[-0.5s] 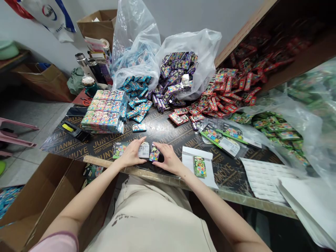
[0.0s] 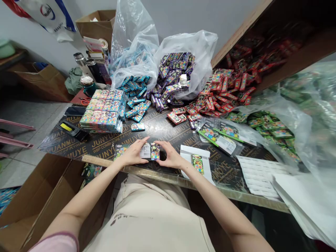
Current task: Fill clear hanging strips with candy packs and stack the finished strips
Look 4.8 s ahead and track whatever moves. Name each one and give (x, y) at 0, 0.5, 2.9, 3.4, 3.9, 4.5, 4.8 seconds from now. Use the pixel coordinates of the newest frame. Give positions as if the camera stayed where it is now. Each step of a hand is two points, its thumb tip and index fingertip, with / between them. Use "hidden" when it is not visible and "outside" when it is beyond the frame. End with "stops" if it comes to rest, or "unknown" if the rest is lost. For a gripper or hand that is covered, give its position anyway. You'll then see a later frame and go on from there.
clear hanging strip with printed card: (132, 151) (132, 149) (139, 146) (139, 147) (136, 149) (137, 145) (138, 145)
red candy pack: (174, 118) (174, 118) (173, 116) (159, 137) (156, 143) (159, 145) (161, 144)
right hand: (158, 160)/(154, 144) (165, 160)/(157, 143) (169, 122)/(171, 114) (160, 134)/(160, 137) (155, 152)/(158, 134) (158, 153)/(159, 137) (161, 154)/(162, 138)

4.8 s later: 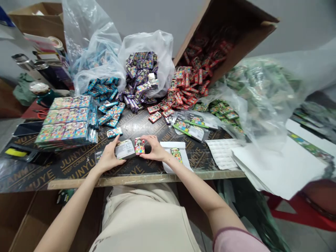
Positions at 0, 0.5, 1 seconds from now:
clear hanging strip with printed card: (118, 151) (122, 150) (126, 151)
left hand: (125, 159)/(120, 135) (128, 159)/(123, 133) (132, 160)/(127, 134)

